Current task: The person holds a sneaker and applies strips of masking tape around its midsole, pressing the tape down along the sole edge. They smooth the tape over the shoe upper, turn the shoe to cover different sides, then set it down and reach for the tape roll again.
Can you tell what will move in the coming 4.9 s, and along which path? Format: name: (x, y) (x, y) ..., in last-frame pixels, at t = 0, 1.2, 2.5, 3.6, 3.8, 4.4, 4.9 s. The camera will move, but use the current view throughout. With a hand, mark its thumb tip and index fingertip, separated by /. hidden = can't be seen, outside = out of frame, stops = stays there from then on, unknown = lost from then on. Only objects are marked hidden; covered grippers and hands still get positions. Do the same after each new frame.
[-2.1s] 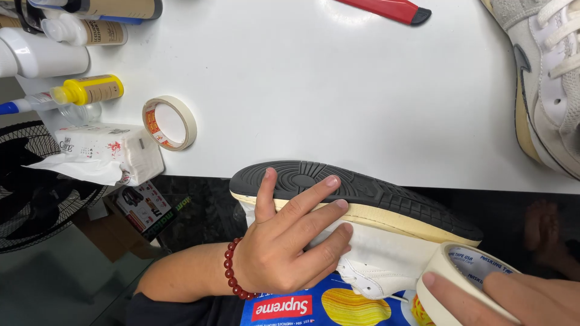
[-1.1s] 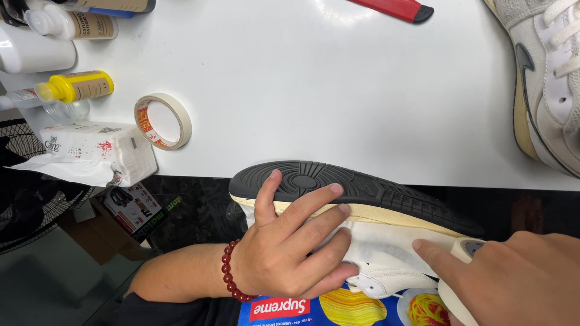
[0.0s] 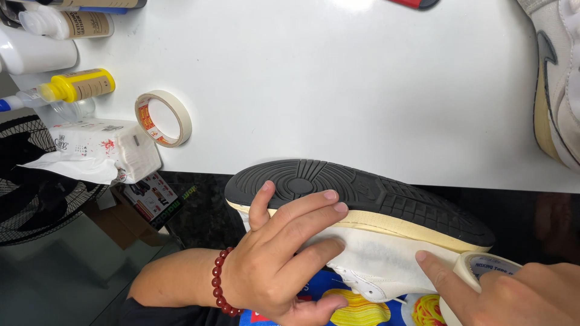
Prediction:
white sneaker with black sole and yellowed midsole: (362, 226) (361, 228) (358, 235) (346, 242) (367, 237) (360, 253) (296, 248)
wide masking tape roll: (483, 279) (490, 280) (495, 291) (503, 287) (507, 298) (480, 280) (314, 268)
left hand: (347, 298)/(335, 240) (349, 273)/(338, 245) (323, 256)/(326, 242) (265, 235)/(269, 172) (347, 243)/(375, 169) (327, 266)/(341, 214) (265, 288)/(282, 192)
right hand: (444, 320)/(428, 263) outside/(431, 260) outside/(439, 263) (482, 318)/(453, 241) outside/(463, 252) (513, 324)/(414, 244) (395, 234)/(311, 232)

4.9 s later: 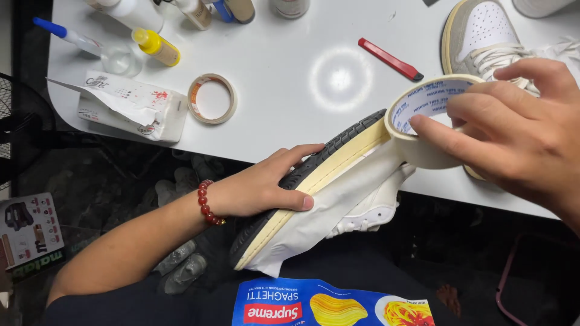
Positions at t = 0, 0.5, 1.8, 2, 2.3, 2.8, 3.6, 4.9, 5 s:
white sneaker with black sole and yellowed midsole: (326, 190) (321, 190) (330, 188) (336, 187) (324, 185) (310, 190) (318, 180) stops
wide masking tape roll: (435, 120) (399, 72) (359, 71) (359, 71) (359, 71) (367, 85) (381, 71) (364, 53) (365, 53)
red utility knife: (391, 60) (391, 60) (391, 60) (391, 60) (391, 60) (391, 60) (402, 54) (454, 108) (437, 120)
left hand: (309, 206)/(320, 151) (307, 204)/(306, 153) (319, 182)/(302, 137) (322, 182)/(302, 130) (319, 185)/(309, 127) (312, 181)/(304, 131) (375, 102)/(399, 65) (379, 83)/(406, 69) (379, 82)/(406, 67)
right hand: (444, 137)/(414, 121) (409, 71)/(358, 77) (361, 180)/(370, 144) (359, 184)/(376, 136) (385, 132)/(419, 96) (381, 91)/(393, 66) (418, 68)/(416, 51) (468, 112)/(438, 105) (456, 122)/(423, 113)

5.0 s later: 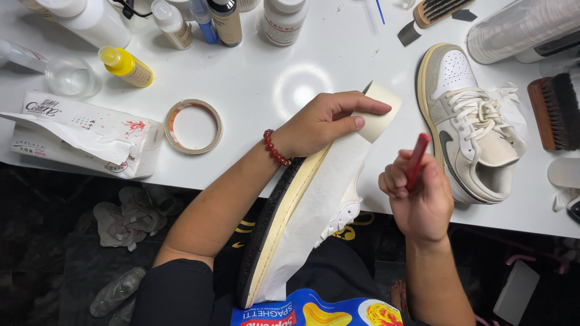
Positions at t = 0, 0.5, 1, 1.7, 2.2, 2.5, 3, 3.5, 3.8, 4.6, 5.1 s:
white sneaker with black sole and yellowed midsole: (304, 213) (304, 213) (304, 213) (304, 213) (304, 213) (304, 213) (304, 213) (304, 213) (302, 216) (313, 181) (318, 215)
wide masking tape roll: (377, 111) (374, 118) (366, 116) (367, 112) (365, 107) (366, 106) (346, 70) (341, 52) stops
red utility knife: (416, 161) (388, 175) (367, 162) (364, 165) (393, 172) (363, 161) (406, 131) (389, 131) stops
strip of masking tape: hidden hidden hidden hidden (309, 221) (309, 221) (309, 221) (309, 221) (308, 225) (330, 200) (330, 233)
left hand: (363, 122)/(388, 110) (361, 125)/(385, 109) (363, 130)/(388, 103) (368, 129)/(389, 104) (366, 122)/(384, 97) (366, 122)/(383, 97) (353, 100)/(370, 70) (323, 124)/(329, 94) (318, 158)/(319, 123) (318, 111)/(321, 67) (307, 173)/(312, 153)
right hand: (433, 163)/(405, 154) (395, 189)/(390, 184) (381, 172)/(386, 163) (380, 179)/(384, 168) (408, 188)/(413, 175) (377, 175)/(381, 164) (410, 148)/(414, 136) (371, 166)/(374, 154) (348, 174)/(351, 171) (362, 126)/(370, 125) (337, 180)/(345, 178)

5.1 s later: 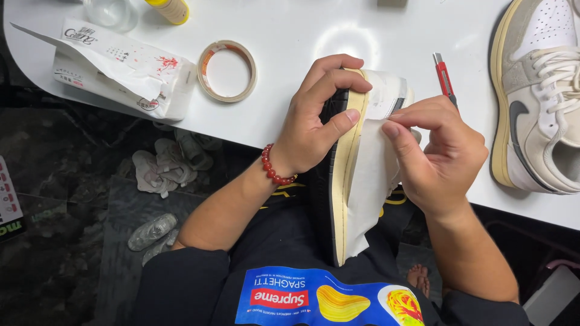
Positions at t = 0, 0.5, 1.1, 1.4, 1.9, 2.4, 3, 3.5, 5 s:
white sneaker with black sole and yellowed midsole: (358, 163) (370, 159) (381, 157) (376, 157) (381, 157) (398, 142) (407, 143) (400, 132) (402, 181)
strip of masking tape: (370, 181) (380, 185) (393, 192) (388, 189) (386, 183) (390, 173) (408, 160) (403, 153) (407, 196)
left hand: (353, 114)/(361, 92) (376, 179)/(366, 143) (367, 168)/(364, 94) (360, 156)/(358, 89) (382, 172)/(373, 158) (392, 147)/(401, 141) (405, 113)/(407, 113) (405, 109)/(404, 102) (430, 169)/(406, 157)
right hand: (387, 124)/(397, 122) (407, 151)/(442, 117) (415, 209)/(459, 134) (410, 168)/(424, 133) (424, 134)/(441, 106) (384, 196)/(446, 136) (388, 192)/(447, 127) (389, 195)/(439, 125) (370, 234)/(458, 178)

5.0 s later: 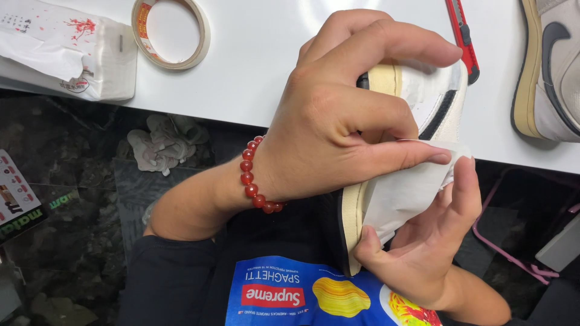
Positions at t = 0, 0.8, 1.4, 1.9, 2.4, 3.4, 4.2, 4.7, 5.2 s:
white sneaker with black sole and yellowed midsole: (394, 172) (384, 170) (387, 175) (382, 169) (382, 168) (367, 155) (379, 168) (372, 168) (370, 181)
strip of masking tape: (403, 188) (401, 184) (402, 185) (396, 183) (396, 182) (383, 164) (392, 175) (390, 177) (384, 191)
left hand: (427, 161)/(395, 145) (429, 137)/(394, 124) (427, 146)/(397, 130) (422, 146)/(386, 127) (424, 151)/(382, 131) (405, 118)/(368, 105) (411, 144)/(374, 130) (405, 144)/(372, 128) (403, 166)/(361, 147)
right hand: (362, 231)/(470, 163) (373, 224)/(464, 134) (365, 224)/(458, 145) (379, 224)/(478, 131) (376, 225)/(464, 121) (365, 201)/(431, 102) (361, 212)/(454, 135) (370, 217)/(450, 122) (374, 222)/(450, 116)

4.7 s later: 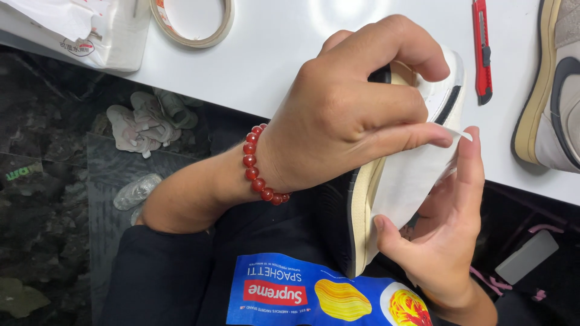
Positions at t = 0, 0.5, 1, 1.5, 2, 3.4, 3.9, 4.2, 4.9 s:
white sneaker with black sole and yellowed midsole: (391, 172) (389, 185) (385, 178) (383, 182) (378, 184) (357, 153) (354, 147) (356, 144) (351, 140)
strip of masking tape: (410, 183) (403, 196) (395, 190) (398, 195) (395, 191) (369, 162) (354, 178) (361, 178) (362, 178)
left hand: (440, 150)/(406, 131) (443, 172)/(402, 149) (433, 156)/(400, 137) (443, 169)/(404, 149) (433, 164)/(393, 148) (350, 145)/(318, 62) (356, 193)/(303, 92) (355, 199)/(304, 95) (343, 198)/(314, 167)
right hand: (376, 221)/(469, 134) (380, 227)/(465, 129) (375, 227)/(398, 195) (373, 219)/(390, 192) (368, 218)/(487, 136) (382, 184)/(395, 165) (361, 181)/(399, 100) (374, 182)/(406, 97) (379, 148)/(384, 127)

